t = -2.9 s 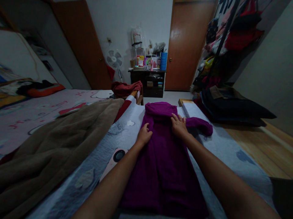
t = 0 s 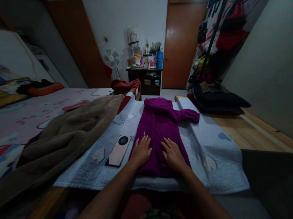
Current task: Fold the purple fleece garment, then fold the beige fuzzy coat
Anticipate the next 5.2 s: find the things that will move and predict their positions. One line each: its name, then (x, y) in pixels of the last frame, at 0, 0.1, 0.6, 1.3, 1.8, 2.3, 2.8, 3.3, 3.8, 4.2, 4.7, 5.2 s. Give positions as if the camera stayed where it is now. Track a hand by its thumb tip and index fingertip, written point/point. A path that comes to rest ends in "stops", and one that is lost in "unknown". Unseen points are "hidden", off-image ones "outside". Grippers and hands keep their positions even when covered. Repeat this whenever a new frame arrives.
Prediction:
left hand: (151, 149)/(152, 139) (151, 148)/(152, 140) (141, 138)/(135, 131) (147, 142)/(145, 134) (162, 147)/(162, 138) (174, 165)/(175, 151) (165, 155)/(172, 146) (163, 140)/(162, 135) (166, 141)/(166, 134) (168, 155)/(172, 147) (170, 161)/(173, 155) (158, 144)/(160, 139)
right hand: (164, 151)/(161, 143) (164, 151)/(161, 143) (164, 151)/(161, 143) (164, 152)/(161, 143) (172, 148)/(167, 142) (177, 149)/(174, 140) (179, 153)/(179, 145) (167, 173)/(163, 158) (167, 166)/(162, 161) (174, 177)/(167, 170) (177, 156)/(173, 155) (170, 144)/(168, 144)

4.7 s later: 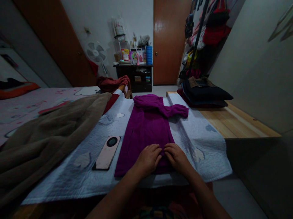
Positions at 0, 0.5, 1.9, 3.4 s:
left hand: (160, 158)/(163, 151) (148, 142)/(150, 136) (139, 126)/(138, 121) (139, 108)/(142, 105)
right hand: (167, 152)/(163, 151) (160, 141)/(157, 141) (165, 118)/(163, 117) (173, 104)/(173, 104)

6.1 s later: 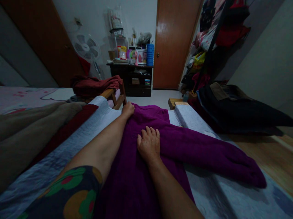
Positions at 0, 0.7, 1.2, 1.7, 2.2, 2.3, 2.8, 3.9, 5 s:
left hand: (133, 105)/(132, 104) (143, 121)/(139, 114) (132, 112)/(133, 113) unknown

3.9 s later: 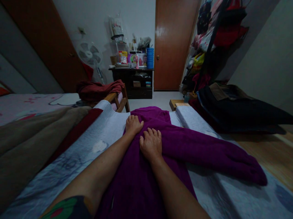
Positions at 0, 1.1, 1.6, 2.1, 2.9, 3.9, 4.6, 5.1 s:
left hand: (142, 121)/(138, 118) (145, 121)/(140, 114) (143, 120)/(140, 114) (136, 134)/(135, 128) (139, 121)/(135, 117) (148, 123)/(143, 117) stops

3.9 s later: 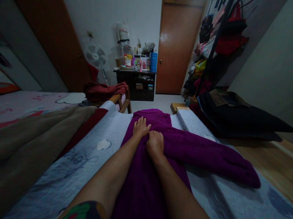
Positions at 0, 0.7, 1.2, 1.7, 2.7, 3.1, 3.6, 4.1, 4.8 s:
purple fleece garment: (148, 166) (148, 165) (150, 165) (150, 166) (145, 177) (149, 167) (149, 166) (149, 164) (149, 168)
right hand: (151, 137)/(148, 134) (156, 142)/(158, 134) (205, 142)/(205, 140) (211, 142)/(211, 145) outside/(129, 211) outside (171, 160)/(165, 147) (166, 153)/(164, 146) (170, 163)/(162, 148)

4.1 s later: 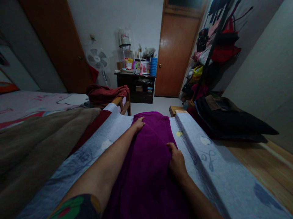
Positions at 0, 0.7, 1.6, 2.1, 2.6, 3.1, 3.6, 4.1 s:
purple fleece garment: (150, 163) (150, 166) (153, 190) (153, 205) (152, 212) (152, 204) (154, 206) (153, 189)
left hand: (145, 124)/(146, 118) (145, 134)/(138, 125) outside/(125, 178) outside/(127, 206) outside outside outside outside/(157, 207)
right hand: (166, 152)/(164, 146) (170, 161)/(162, 147) (171, 174)/(171, 160) outside/(162, 185) outside/(160, 201) outside/(158, 209) outside/(158, 217) (148, 166)/(152, 150)

